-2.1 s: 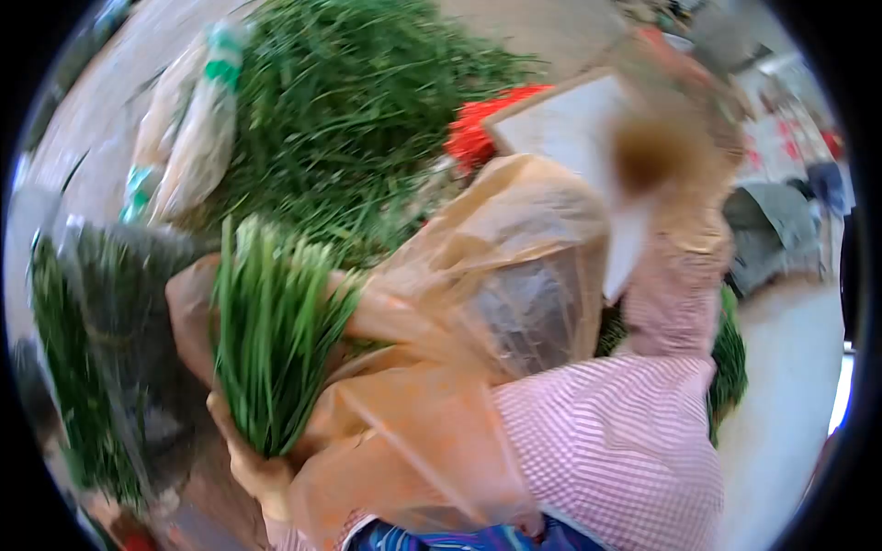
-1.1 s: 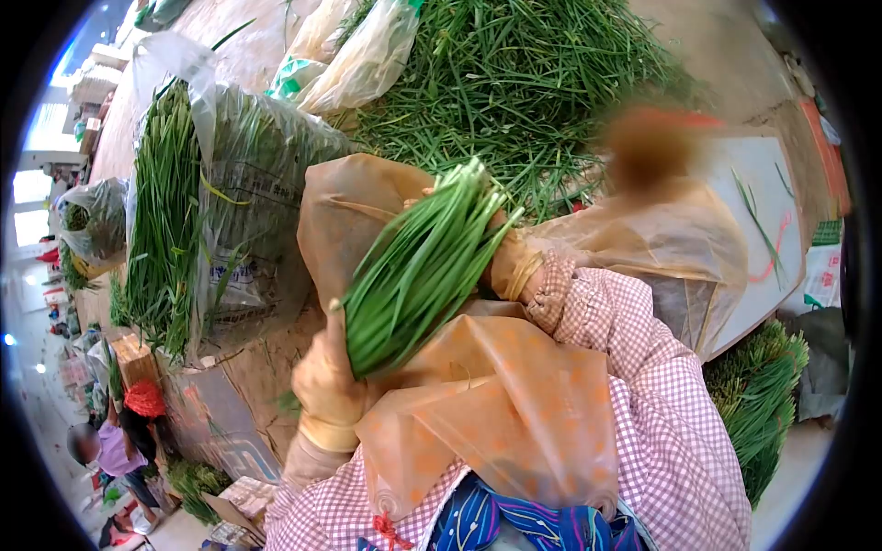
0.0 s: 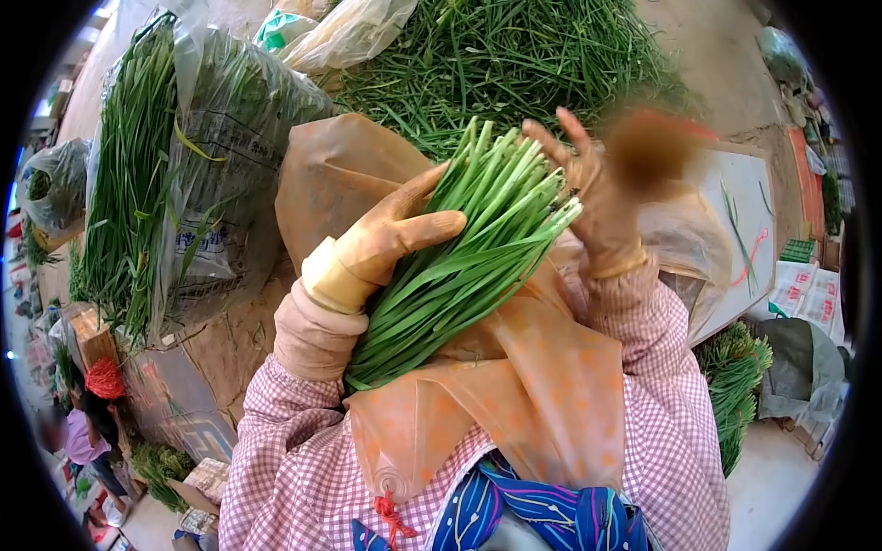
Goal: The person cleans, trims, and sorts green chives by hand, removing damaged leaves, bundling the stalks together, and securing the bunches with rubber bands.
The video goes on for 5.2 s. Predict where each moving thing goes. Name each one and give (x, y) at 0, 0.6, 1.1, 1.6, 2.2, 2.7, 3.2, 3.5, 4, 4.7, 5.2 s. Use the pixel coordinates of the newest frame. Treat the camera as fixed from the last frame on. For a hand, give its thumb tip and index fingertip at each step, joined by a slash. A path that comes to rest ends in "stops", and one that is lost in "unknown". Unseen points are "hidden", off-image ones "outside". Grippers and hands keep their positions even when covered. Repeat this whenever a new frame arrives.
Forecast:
bunch of green chives: (458, 262) (451, 271) (470, 267) (460, 258) (545, 239) (657, 205) (623, 180) (622, 174) (615, 178) (605, 181) (597, 186)
left hand: (468, 217)/(480, 170) (480, 242)/(462, 179) (477, 232)/(497, 182) (472, 232)/(490, 175) (519, 298)/(542, 234) (409, 199)/(420, 197) (473, 219)/(476, 222) (512, 257)/(504, 242) (537, 256)/(527, 237) (537, 256)/(520, 246) (488, 193)/(493, 207)
right hand: (636, 141)/(556, 112) (528, 173)/(502, 140) (620, 121)/(566, 88) (644, 184)/(589, 126) (700, 100)/(675, 38) (810, 186)/(806, 141) (780, 169)/(771, 134) (772, 162)/(761, 133) (763, 157)/(754, 131) (755, 155)/(748, 131) (739, 146)/(731, 123)

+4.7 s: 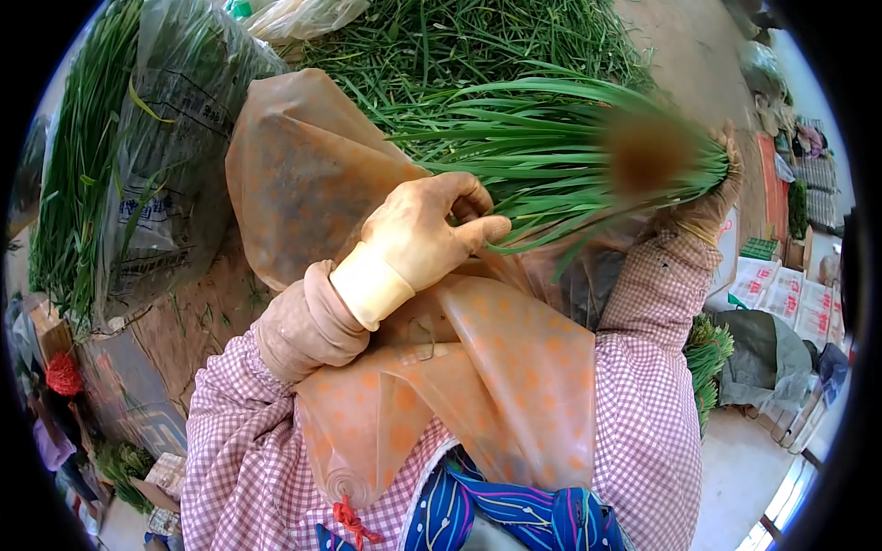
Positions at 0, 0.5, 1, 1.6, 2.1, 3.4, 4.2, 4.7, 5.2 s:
bunch of green chives: (568, 158) (560, 161) (556, 161) (559, 163) (541, 150) (544, 123) (556, 113) outside (294, 146)
left hand: (497, 224)/(478, 213) (447, 151)/(451, 168) (430, 163)/(430, 203) (482, 162)/(480, 184) (414, 218)/(409, 204) (442, 218)/(429, 210) (419, 218)/(400, 250) (413, 135)/(504, 198) (227, 297)/(284, 268)
right hand: (728, 143)/(722, 121) (712, 132)/(705, 111) (707, 132)/(699, 114) (696, 130)/(690, 115) (692, 130)/(687, 129) (699, 144)/(693, 136) (705, 150)/(701, 145) (599, 112)/(609, 76) (264, 377)/(245, 363)

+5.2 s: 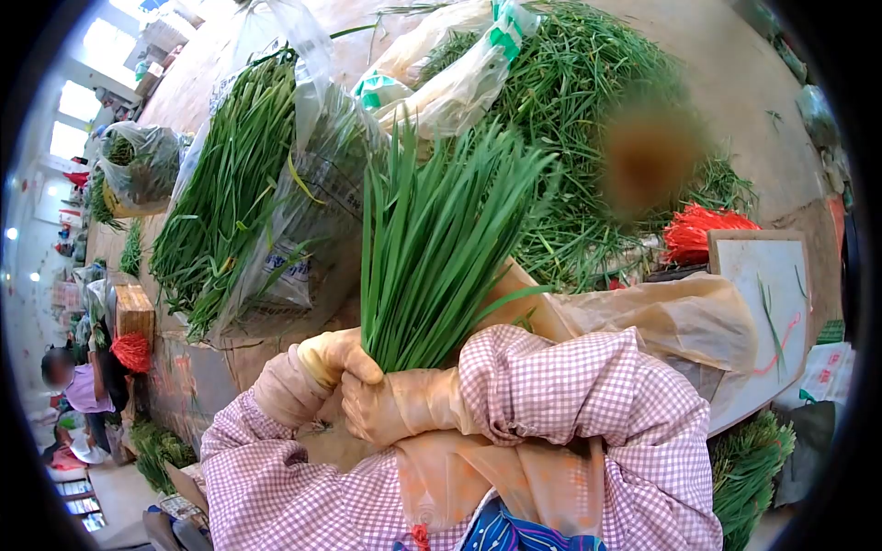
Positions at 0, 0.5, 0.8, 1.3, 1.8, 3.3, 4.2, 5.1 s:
bunch of green chives: (434, 255) (420, 255) (405, 242) (450, 236) (433, 247) (453, 268) stops
left hand: (368, 358)/(413, 347) (384, 384)/(424, 342) (400, 381)/(441, 335) (442, 376)/(464, 323) (433, 386)/(460, 345) (439, 388)/(472, 345) (445, 377)/(473, 334) (449, 378)/(480, 337)
right hand: (371, 424)/(358, 410) (362, 454)/(350, 445) (435, 383)/(443, 344) (422, 360)/(421, 307) (423, 352)/(417, 325) (486, 266)/(484, 247) (481, 286)/(486, 283) (477, 279)/(480, 261)

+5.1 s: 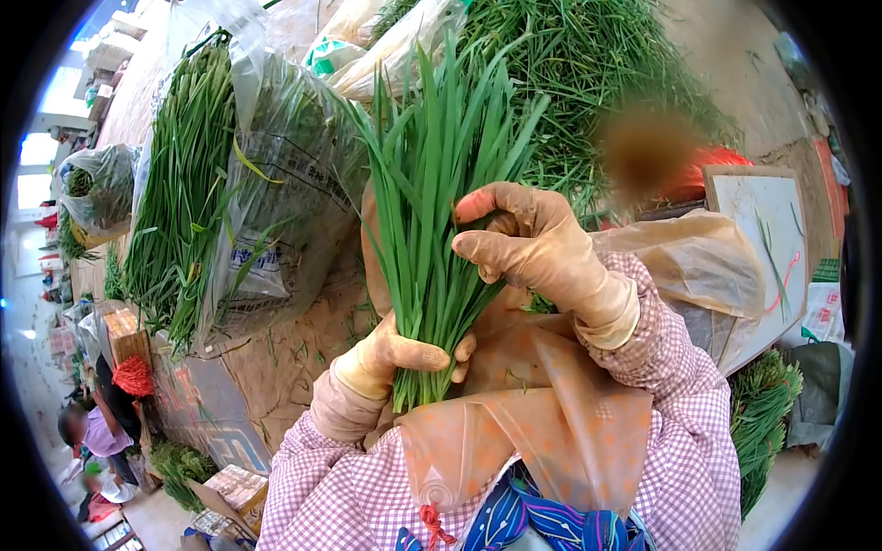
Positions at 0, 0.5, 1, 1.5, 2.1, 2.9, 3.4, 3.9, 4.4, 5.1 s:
bunch of green chives: (434, 227) (422, 216) (426, 235) (425, 237) (433, 232) (432, 241) (444, 229) (474, 223) (482, 226) (476, 230)
left hand: (444, 360)/(472, 305) (410, 361)/(430, 318) (385, 373)/(397, 340) (393, 375)/(409, 325) (391, 372)/(406, 320) (386, 381)/(404, 334) (390, 356)/(399, 317) (375, 282)/(362, 233) (376, 279)/(357, 235) (369, 280)/(363, 233)
right hand: (460, 242)/(460, 220) (473, 281)/(483, 279) (656, 147)/(656, 132) (481, 258)/(487, 222) (658, 121)/(639, 125) (553, 141)/(559, 136) (571, 135)/(566, 120) (742, 116)/(725, 107) (664, 119)/(646, 119) (702, 120)/(694, 100)

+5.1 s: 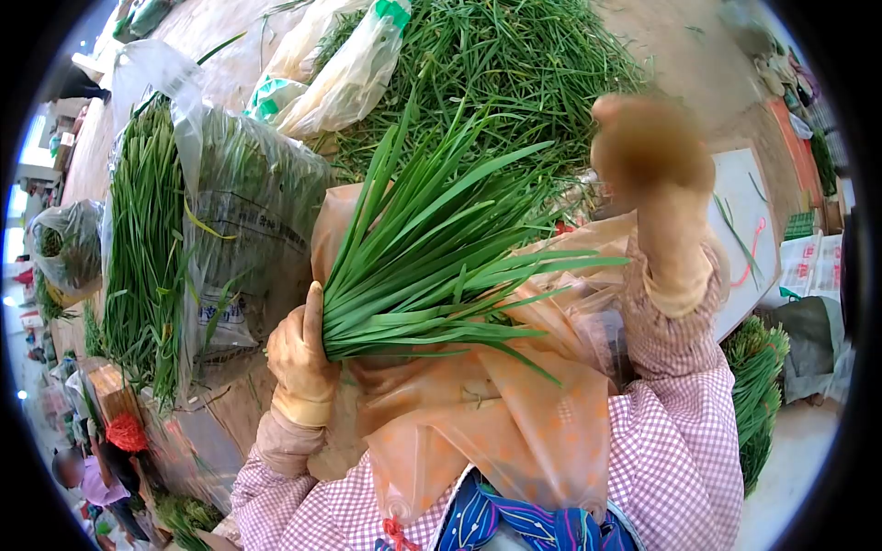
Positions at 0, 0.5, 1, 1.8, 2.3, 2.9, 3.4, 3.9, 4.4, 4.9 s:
bunch of green chives: (420, 262) (419, 263) (428, 259) (423, 267) (273, 245) (323, 264) (316, 276) (338, 269) (361, 256) (394, 245)
left hand: (327, 322)/(312, 281) (324, 326)/(315, 285) (324, 322)/(315, 281) (330, 320)/(315, 280) (328, 369)/(323, 328) (358, 399)/(352, 376) (359, 408)/(354, 383) (365, 400)/(357, 376) (368, 388)/(361, 352) (370, 376)/(354, 319)
right hand: (627, 124)/(617, 103) (520, 235)/(526, 235) (533, 72)/(518, 71) (472, 229)/(492, 213) (558, 161)/(550, 159) (409, 279)/(405, 259) (352, 306)/(327, 298) (322, 161)/(323, 136) (373, 216)/(344, 149) (475, 216)/(458, 188)

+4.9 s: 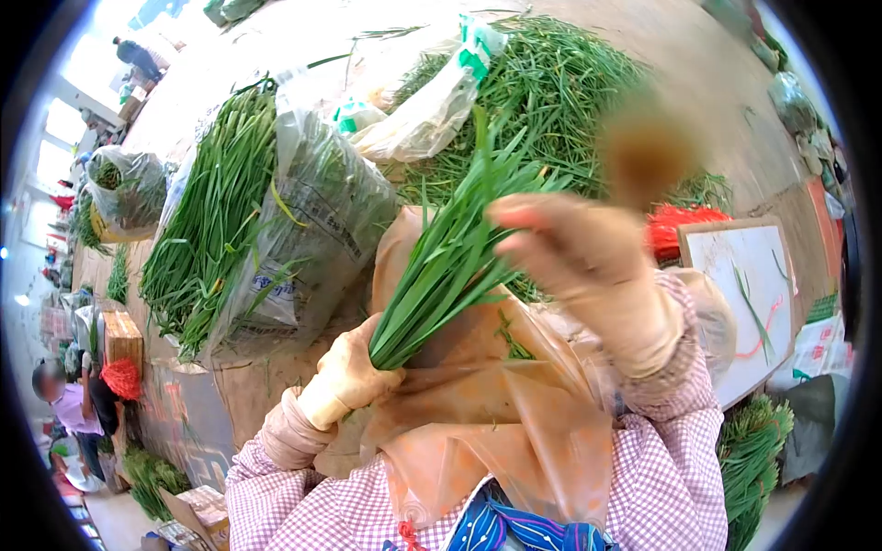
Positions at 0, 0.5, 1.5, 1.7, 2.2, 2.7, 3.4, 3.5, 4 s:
bunch of green chives: (448, 262) (484, 278) (494, 289) (497, 290) (503, 302) (417, 253) (446, 255) (491, 249) (717, 312)
left hand: (401, 368)/(398, 317) (402, 357)/(405, 317) (408, 359)/(415, 314) (409, 360)/(416, 315) (403, 363)/(412, 315) (404, 379)/(407, 353) (408, 399)/(428, 375) (426, 394)/(447, 367) (689, 253)/(684, 291)
right hand: (523, 225)/(514, 205) (627, 219)/(624, 227) (669, 244)/(648, 258) (607, 314)/(605, 317) (651, 258)/(645, 265) (651, 232)/(645, 233) (564, 346)/(559, 328) (486, 387)/(459, 369) (715, 307)/(711, 270)

